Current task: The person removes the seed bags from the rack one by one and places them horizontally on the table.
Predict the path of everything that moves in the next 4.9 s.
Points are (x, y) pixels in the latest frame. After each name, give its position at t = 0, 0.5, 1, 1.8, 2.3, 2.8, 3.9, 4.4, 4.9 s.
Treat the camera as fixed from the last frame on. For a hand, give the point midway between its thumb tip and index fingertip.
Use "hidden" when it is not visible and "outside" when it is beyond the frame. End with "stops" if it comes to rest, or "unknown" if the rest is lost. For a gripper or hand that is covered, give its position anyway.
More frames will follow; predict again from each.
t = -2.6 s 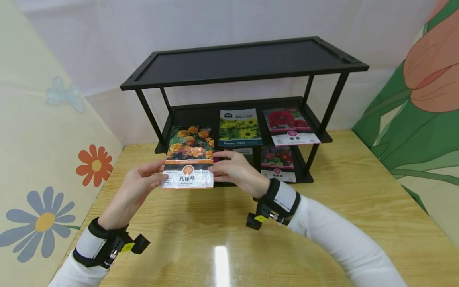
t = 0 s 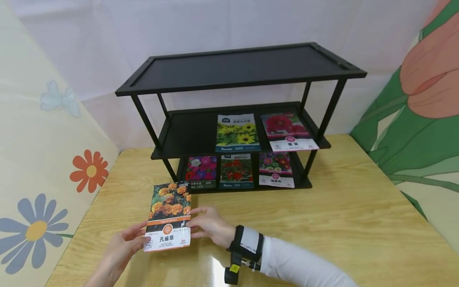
orange marigold seed bag: (169, 215) (170, 223) (169, 226) (169, 228) (168, 227) stops
left hand: (158, 231) (159, 238) (157, 241) (158, 244) (157, 242) (157, 239) (180, 230) (187, 231) (184, 231)
right hand: (197, 219) (197, 227) (195, 232) (195, 234) (194, 231) (193, 234) (213, 220) (219, 221) (222, 223)

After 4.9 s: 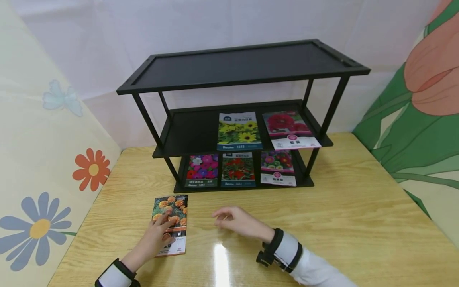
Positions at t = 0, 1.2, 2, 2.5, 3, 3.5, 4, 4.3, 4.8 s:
orange marigold seed bag: (169, 224) (149, 227) (134, 226) stops
left hand: (186, 230) (162, 234) (146, 234) (143, 233) (142, 232) (158, 208) (184, 183) (200, 167) (218, 140)
right hand: (224, 221) (232, 219) (242, 215) (243, 215) (244, 216) (252, 203) (265, 172) (272, 152) (272, 132)

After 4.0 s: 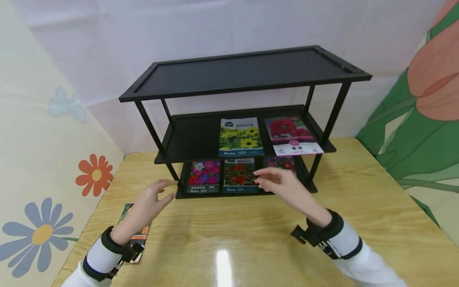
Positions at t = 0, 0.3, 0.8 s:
left hand: (185, 189) (201, 172) (219, 145)
right hand: (266, 177) (273, 157) (274, 137)

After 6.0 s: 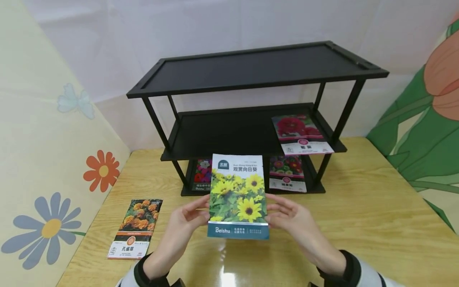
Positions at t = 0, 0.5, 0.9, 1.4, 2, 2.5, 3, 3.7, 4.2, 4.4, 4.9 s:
yellow sunflower seed bag: (238, 195) (234, 199) (227, 202) (216, 207) (208, 216) (202, 224) (195, 227) (187, 230) (180, 227) (178, 226) (175, 225)
left hand: (219, 207) (215, 210) (210, 212) (201, 216) (193, 226) (188, 233) (181, 236) (173, 238) (168, 236) (166, 235) (162, 235)
right hand: (276, 206) (270, 208) (263, 211) (249, 216) (238, 224) (232, 231) (225, 234) (217, 237) (209, 235) (207, 235) (203, 234)

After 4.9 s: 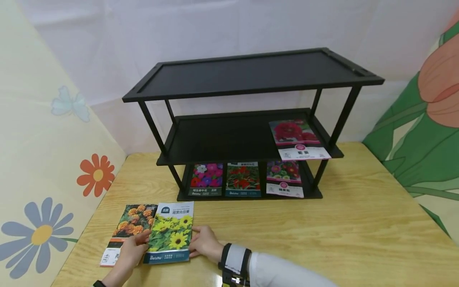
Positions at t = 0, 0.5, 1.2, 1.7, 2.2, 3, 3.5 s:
left hand: (157, 241) (155, 242) (156, 238) (175, 222) (204, 213) (245, 176) (271, 159)
right hand: (199, 240) (196, 240) (201, 235) (225, 216) (263, 195) (326, 155) (342, 141)

